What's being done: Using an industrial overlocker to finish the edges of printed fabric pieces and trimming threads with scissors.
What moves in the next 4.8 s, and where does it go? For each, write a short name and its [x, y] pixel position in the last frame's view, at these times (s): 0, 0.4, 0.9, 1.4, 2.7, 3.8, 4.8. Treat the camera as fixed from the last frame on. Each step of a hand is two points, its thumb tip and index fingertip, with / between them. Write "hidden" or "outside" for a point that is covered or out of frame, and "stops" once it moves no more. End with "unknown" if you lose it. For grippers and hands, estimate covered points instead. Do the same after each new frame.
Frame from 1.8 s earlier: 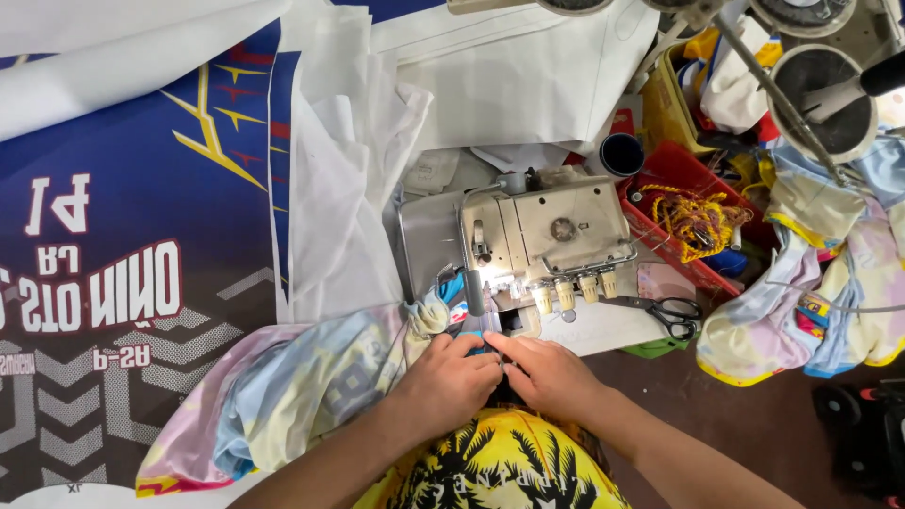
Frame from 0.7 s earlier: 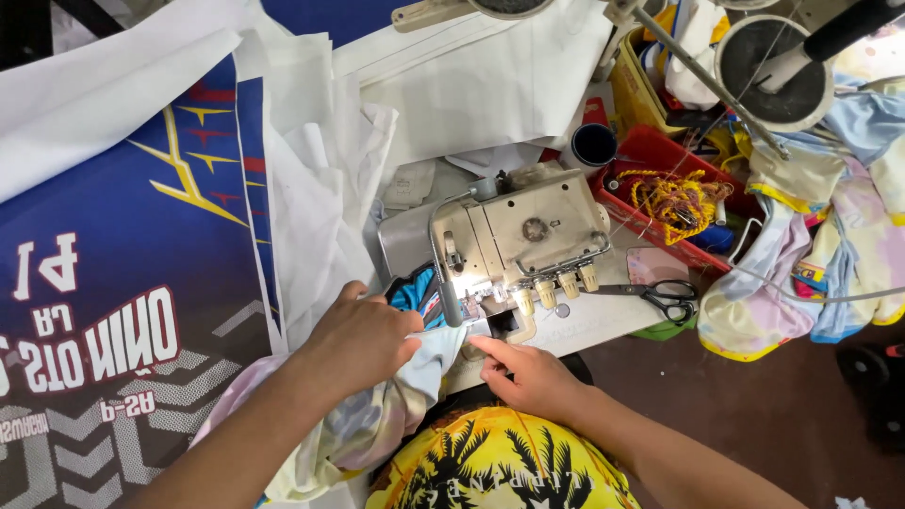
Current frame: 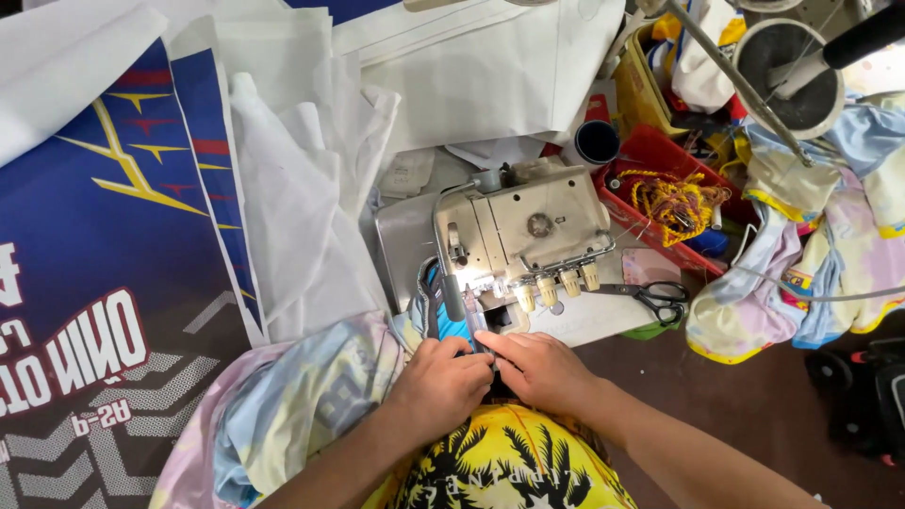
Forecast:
pastel printed garment with blue and black lining: [322, 396] [317, 396] [301, 401] [350, 414] [309, 409] [297, 412] [304, 411]
left hand: [488, 382]/[474, 395] [476, 365]/[465, 378] [458, 353]/[451, 359] [411, 336]/[409, 330] [472, 380]/[469, 388] [464, 358]/[457, 370] [471, 359]/[478, 358]
right hand: [499, 363]/[477, 334] [498, 356]/[474, 324] [492, 352]/[475, 320] [479, 367]/[468, 333] [495, 357]/[475, 332] [479, 378]/[473, 346] [519, 378]/[522, 385]

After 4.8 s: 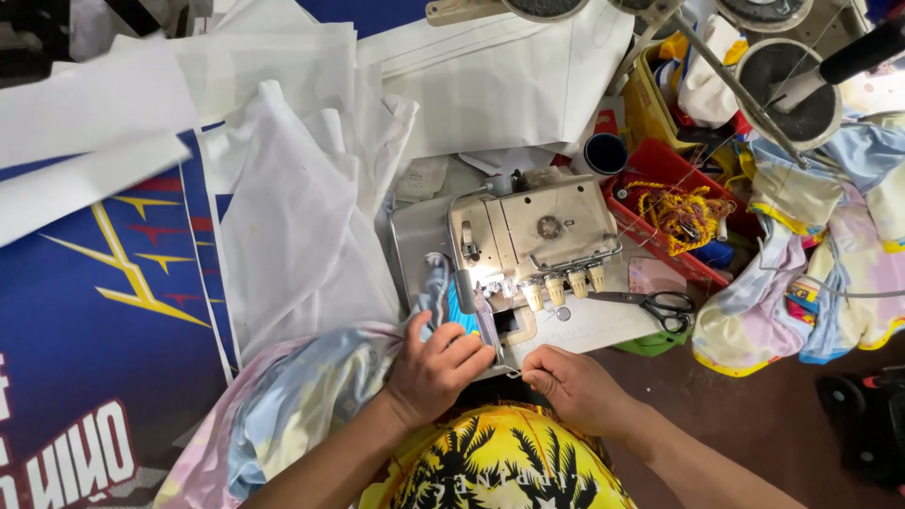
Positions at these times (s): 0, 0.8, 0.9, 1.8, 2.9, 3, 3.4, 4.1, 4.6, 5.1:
pastel printed garment with blue and black lining: [318, 396] [315, 392] [315, 393] [312, 383] [308, 379] stops
black-handled scissors: [645, 301] [645, 301] [645, 301] [645, 301] [645, 301] [645, 301] [645, 301] [648, 300] [646, 314] [607, 364]
left hand: [481, 352]/[487, 352] [460, 359]/[483, 353] [459, 358]/[482, 352] [459, 336]/[469, 328] [457, 328]/[461, 326] [458, 328]/[461, 327] [458, 331]/[461, 326] [462, 330]/[466, 321] [463, 332]/[466, 321] [452, 334]/[470, 323]
right hand: [527, 373]/[529, 382] [521, 374]/[527, 384] [520, 372]/[527, 383] [516, 333]/[518, 344] [515, 327]/[515, 337] [514, 326]/[514, 336] [514, 330]/[513, 332] [634, 319]/[643, 296] [649, 334]/[661, 309] [614, 387]/[612, 357]

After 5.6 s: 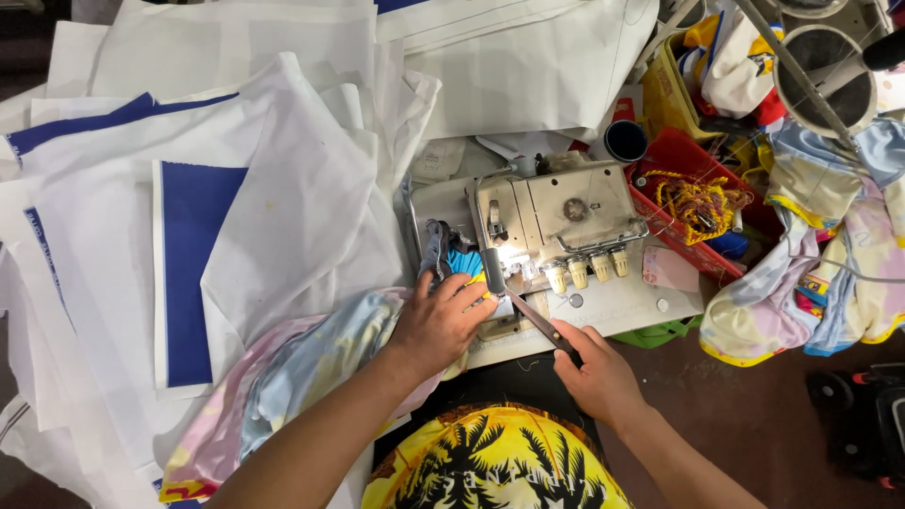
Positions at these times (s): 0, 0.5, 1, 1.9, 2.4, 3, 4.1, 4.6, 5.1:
black-handled scissors: [553, 335] [550, 330] [549, 334] [608, 330] [640, 304] [642, 309] [631, 349] [559, 360] [540, 347]
left hand: [474, 317]/[490, 305] [475, 316]/[488, 306] [474, 315]/[488, 307] [473, 316]/[489, 304] [475, 315]/[487, 304] [474, 313]/[488, 302] [473, 301]/[465, 273] [441, 271]/[438, 259] [429, 290]/[427, 279]
right hand: [560, 351]/[552, 322] [555, 347]/[548, 318] [554, 353]/[550, 324] [611, 347]/[611, 321] [637, 319]/[638, 295] [635, 321]/[654, 302] [640, 386]/[637, 356] [573, 385]/[553, 371] [546, 364]/[526, 344]

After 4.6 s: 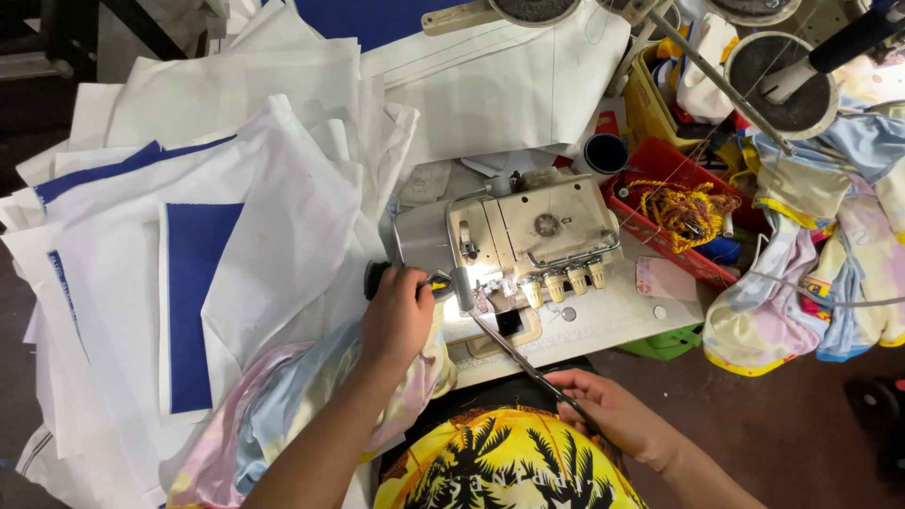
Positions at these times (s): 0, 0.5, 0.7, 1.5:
pastel printed garment with blue and black lining: [318, 382] [317, 390] [317, 388] [277, 463]
black-handled scissors: [534, 373] [515, 363] [509, 363] [653, 357]
left hand: [423, 291]/[421, 279] [413, 310]/[411, 299] [413, 310]/[411, 300] [234, 491]/[255, 491]
right hand: [557, 399]/[541, 385] [528, 378]/[511, 359] [523, 380]/[507, 360] [668, 391]/[665, 362]

